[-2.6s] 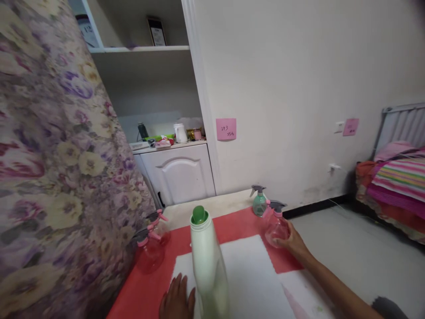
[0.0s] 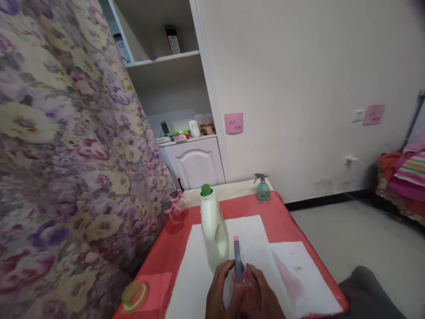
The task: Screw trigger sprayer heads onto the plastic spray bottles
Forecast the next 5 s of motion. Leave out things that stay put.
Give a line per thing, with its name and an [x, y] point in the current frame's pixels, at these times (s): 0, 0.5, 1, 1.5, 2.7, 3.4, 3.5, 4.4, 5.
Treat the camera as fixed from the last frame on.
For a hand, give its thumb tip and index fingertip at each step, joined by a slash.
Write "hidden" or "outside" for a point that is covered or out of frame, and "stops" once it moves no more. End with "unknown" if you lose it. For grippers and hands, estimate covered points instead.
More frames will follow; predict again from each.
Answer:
left hand: [240, 286]/[236, 264] [241, 259]/[246, 262] [240, 263]/[242, 262] [240, 264]/[241, 267] [239, 261]/[244, 261] [238, 261]/[240, 260] stops
right hand: [242, 299]/[246, 267] [242, 298]/[246, 267] [239, 272]/[232, 267] [238, 271]/[235, 272] [235, 272]/[235, 260] [242, 268]/[236, 262] [241, 269]/[235, 262] [239, 269]/[236, 259] [240, 268]/[234, 262]

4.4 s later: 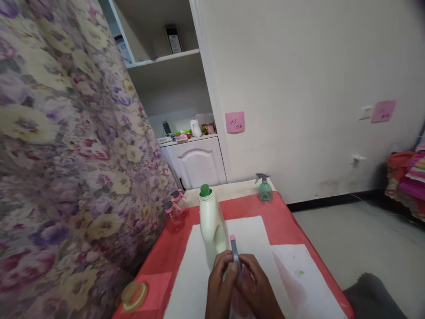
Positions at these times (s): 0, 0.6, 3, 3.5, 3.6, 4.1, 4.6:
translucent pink spray bottle: [243, 295] [241, 298] [245, 292] [248, 279] [249, 276] [252, 262] [233, 196]
grey and pink trigger sprayer head: [235, 253] [235, 254] [167, 255] [193, 262] [193, 261] [195, 259] [196, 257]
left hand: [236, 262]/[239, 260] [235, 261]/[238, 260] [168, 263]/[166, 253] [190, 271]/[193, 261] [191, 271]/[192, 259] [192, 268]/[193, 257] [190, 266]/[194, 257]
right hand: [236, 273]/[235, 261] [238, 272]/[232, 265] [248, 310]/[248, 267] unknown

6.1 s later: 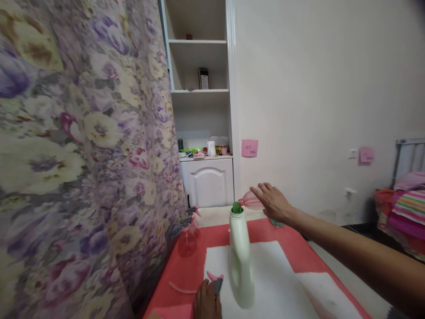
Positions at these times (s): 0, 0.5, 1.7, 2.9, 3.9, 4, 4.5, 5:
translucent pink spray bottle: [254, 200] [255, 197] [256, 196] [255, 196] [250, 195] [250, 195] [246, 195] [243, 197]
right hand: [267, 206]/[252, 189] [268, 203]/[253, 187] [270, 200]/[253, 186] [270, 198]/[250, 185] [263, 194]/[245, 186] [262, 193]/[244, 186] [253, 192]/[238, 188] [248, 193]/[236, 191]

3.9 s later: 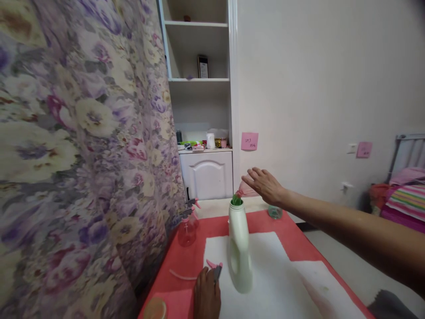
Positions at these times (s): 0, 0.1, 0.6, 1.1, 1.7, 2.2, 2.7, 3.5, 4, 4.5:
translucent pink spray bottle: [250, 187] [249, 187] [245, 187] [243, 189] [243, 189] [247, 189] [278, 258] [279, 298] stops
grey and pink trigger sprayer head: [216, 271] [217, 271] [216, 272] [216, 272] [217, 272] [217, 272] [217, 271] [219, 268] [219, 262] [260, 257]
left hand: [212, 281]/[214, 271] [212, 281]/[214, 271] [212, 282]/[214, 272] [212, 283]/[213, 272] [212, 283]/[213, 271] [211, 283]/[213, 271] [214, 281]/[215, 271] [218, 278]/[215, 270] [226, 274]/[213, 261] [260, 268]/[252, 254]
right hand: [263, 186]/[245, 179] [261, 185]/[243, 178] [252, 185]/[238, 181] [247, 185]/[235, 184] [250, 187]/[236, 184] [258, 189]/[240, 182] [277, 270]/[276, 240] outside/[277, 275] [280, 305]/[278, 275] [278, 303]/[278, 274]

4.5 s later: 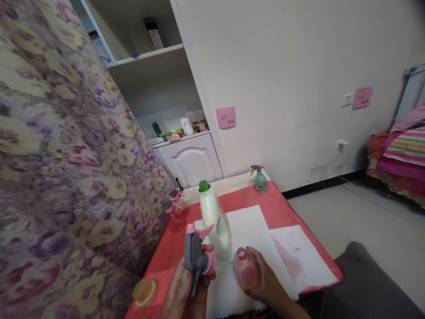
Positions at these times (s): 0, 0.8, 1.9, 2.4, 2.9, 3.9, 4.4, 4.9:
translucent pink spray bottle: [246, 269] [247, 271] [249, 273] [248, 273] [244, 276] stops
grey and pink trigger sprayer head: [195, 253] [231, 231] [238, 238] stops
left hand: [182, 269]/[193, 249] [238, 236]/[239, 237] [242, 243]/[244, 244] [241, 245]/[244, 247] [240, 245]/[242, 247] [240, 247]/[240, 246] stops
right hand: [246, 273]/[248, 249] [248, 281]/[248, 250] [249, 282]/[248, 249] [248, 285]/[247, 249] [245, 260]/[242, 247] [238, 252]/[237, 250] stops

